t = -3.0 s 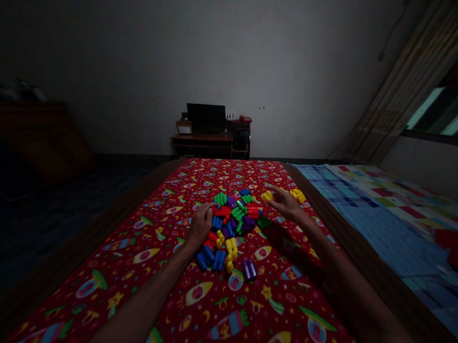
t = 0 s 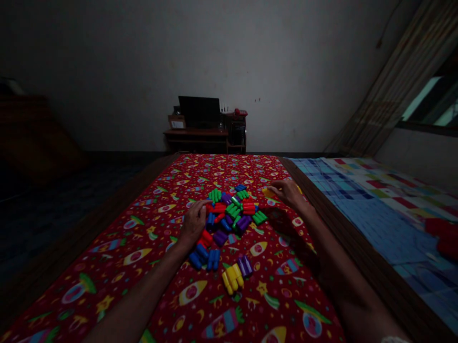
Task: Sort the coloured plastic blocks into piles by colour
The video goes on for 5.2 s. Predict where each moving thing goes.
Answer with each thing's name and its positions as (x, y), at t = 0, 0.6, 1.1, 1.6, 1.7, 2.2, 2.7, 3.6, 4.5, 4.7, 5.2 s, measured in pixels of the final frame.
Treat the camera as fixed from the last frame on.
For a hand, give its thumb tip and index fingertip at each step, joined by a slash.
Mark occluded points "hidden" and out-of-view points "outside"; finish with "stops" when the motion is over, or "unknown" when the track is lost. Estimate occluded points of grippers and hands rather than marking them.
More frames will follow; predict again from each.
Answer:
yellow plastic block: (233, 278) (233, 278) (243, 222) (290, 198) (290, 198) (290, 198) (290, 198) (290, 198) hidden hidden hidden
yellow plastic block: (270, 191) (281, 190) hidden hidden hidden hidden hidden hidden hidden hidden hidden
green plastic block: hidden hidden hidden hidden hidden hidden hidden hidden (232, 214) (250, 196) (256, 194)
heap of mixed plastic blocks: (227, 218) (227, 218) (227, 218) (227, 218) (227, 218) (224, 218) (216, 240) (216, 249) (217, 242) (211, 247) (211, 247)
left hand: (204, 207)/(212, 204) (204, 207)/(213, 204) (204, 207)/(212, 204) (204, 206)/(212, 204) (203, 206)/(210, 202) (191, 200)/(198, 194) (194, 203)/(203, 197) (213, 214)/(221, 210) (218, 236)/(222, 226) (190, 213)/(202, 211) (172, 210)/(187, 214)
right hand: (268, 187)/(268, 192) (248, 214)/(247, 218) (242, 228)/(233, 219) (286, 182)/(286, 174) (281, 179)/(279, 177) (241, 177)/(235, 183) (230, 206)/(218, 208) (230, 214)/(226, 204) (236, 207)/(241, 217) (252, 196)/(249, 200) (227, 209)/(220, 202)

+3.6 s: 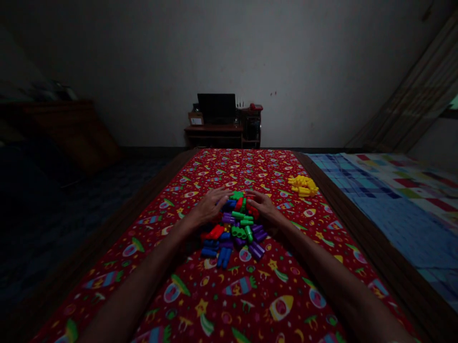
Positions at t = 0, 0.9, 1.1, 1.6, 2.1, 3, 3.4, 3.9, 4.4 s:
green plastic block: hidden (247, 201) (264, 187) (270, 184) stops
green plastic block: (237, 196) (237, 196) (237, 196) (237, 193) (255, 181) (270, 183) (278, 183) hidden hidden
green plastic block: hidden hidden hidden hidden hidden (220, 201) (222, 198) (270, 176) (274, 180)
left hand: (231, 199)/(237, 197) (236, 218)/(238, 210) (213, 197)/(221, 197) (197, 195)/(208, 199) (199, 196)/(209, 201) (219, 204)/(219, 207) (220, 202)/(218, 203) (207, 196)/(212, 198) (201, 196)/(208, 198)
right hand: (246, 201)/(242, 192) (251, 195)/(255, 205) (266, 187)/(262, 191) (243, 197)/(236, 191) (256, 180)/(254, 181) (274, 179)/(271, 179) (231, 194)/(225, 191) (271, 179)/(266, 179) (233, 198)/(231, 195)

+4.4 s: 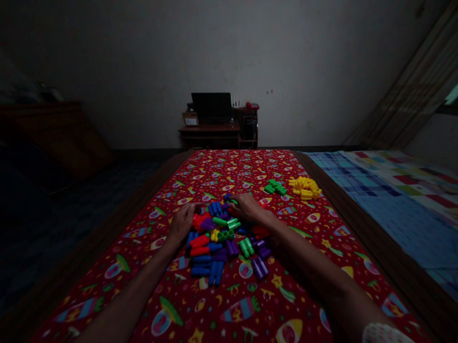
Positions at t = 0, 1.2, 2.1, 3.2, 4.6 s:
green plastic block: (233, 224) (255, 185) (267, 187) hidden hidden
green plastic block: (225, 234) (225, 234) (227, 231) (257, 194) (268, 186)
red plastic block: hidden (222, 224) (216, 214) (214, 215) (210, 211)
left hand: (194, 204)/(203, 205) (220, 215)/(217, 210) (211, 209)/(212, 202) (216, 220)/(217, 213) (213, 213)/(215, 209)
right hand: (230, 204)/(228, 200) (256, 186)/(252, 186) (231, 231)/(222, 221) (237, 208)/(227, 206) (265, 192)/(268, 180)

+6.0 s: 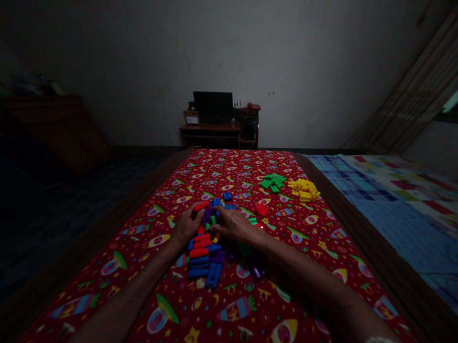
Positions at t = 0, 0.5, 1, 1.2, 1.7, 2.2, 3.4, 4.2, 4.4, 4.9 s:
green plastic block: (213, 220) (227, 202) (229, 213) (238, 202) (268, 180) hidden hidden hidden hidden hidden
green plastic block: (252, 221) (252, 221) (252, 221) (252, 221) (252, 221) (252, 221) (252, 221) (237, 218) (257, 190) (269, 191)
left hand: (203, 209)/(206, 205) (204, 210)/(205, 206) (216, 219)/(218, 207) (213, 214)/(215, 213) (206, 210)/(208, 207) (204, 209)/(209, 205) (204, 209)/(210, 207) (224, 221)/(223, 222) (218, 216)/(215, 218) (203, 208)/(208, 206)
right hand: (211, 228)/(212, 212) (232, 205)/(234, 211) (235, 212)/(232, 217) (242, 202)/(240, 207) (270, 182)/(265, 182) (212, 234)/(218, 235) (253, 213)/(252, 215) (237, 209)/(232, 208) (259, 187)/(256, 188) (272, 179)/(267, 179)

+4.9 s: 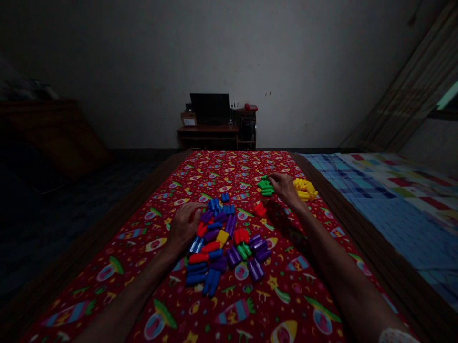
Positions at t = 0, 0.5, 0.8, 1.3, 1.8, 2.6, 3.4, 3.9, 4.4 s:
yellow plastic block: (223, 238) (223, 238) (223, 238) (223, 238) (223, 238) (223, 238) (223, 238) (223, 238) (221, 253)
green plastic block: (244, 252) (254, 218) (259, 202) (265, 182) (270, 182) hidden hidden hidden hidden
red plastic block: (260, 210) (260, 210) (260, 210) (260, 210) (260, 210) (260, 210) (254, 218) (250, 223) hidden
red plastic block: (241, 235) (241, 235) (241, 235) (241, 235) (241, 235) (241, 235) (241, 235) (252, 240) hidden
purple plastic block: (255, 270) (255, 270) (255, 270) (255, 270) (255, 270) (255, 270) (255, 270) (256, 274) (237, 297)
heap of mixed plastic blocks: (220, 243) (220, 243) (220, 243) (220, 243) (220, 243) (220, 243) (209, 246) (220, 256) (222, 245)
left hand: (200, 210)/(205, 208) (192, 208)/(200, 207) (191, 208)/(200, 208) (189, 207)/(197, 207) (188, 207)/(196, 207) (189, 207)/(197, 208) (202, 202)/(208, 196) (208, 230)/(218, 215) (213, 242)/(214, 219)
right hand: (270, 179)/(265, 180) (237, 261)/(231, 249) (247, 251)/(244, 242) (265, 185)/(264, 188) (275, 177)/(274, 179) (269, 173)/(268, 171) (252, 206)/(246, 206) (265, 223)/(255, 213) (233, 248)/(226, 230)

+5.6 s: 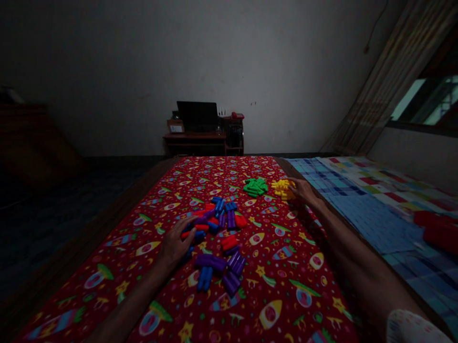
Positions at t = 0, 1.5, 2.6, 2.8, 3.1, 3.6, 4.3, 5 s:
red plastic block: (240, 221) (294, 211) (294, 215) stops
red plastic block: (229, 243) (229, 243) (290, 218) (292, 218) hidden hidden hidden hidden
red plastic block: hidden (200, 233) (200, 233) (200, 233) (199, 233) (242, 213) (291, 220) (291, 220)
left hand: (196, 228)/(199, 219) (193, 226)/(197, 222) (188, 229)/(193, 214) (187, 229)/(191, 215) (187, 230)/(192, 216) (189, 227)/(192, 230) (191, 221)/(199, 229) (205, 225)/(211, 228)
right hand: (288, 187)/(286, 179) (293, 205)/(287, 202) (285, 216)/(280, 208) (238, 225)/(232, 220) (196, 239)/(198, 232) (245, 216)/(246, 215) (255, 226)/(251, 224) (226, 260)/(224, 254)

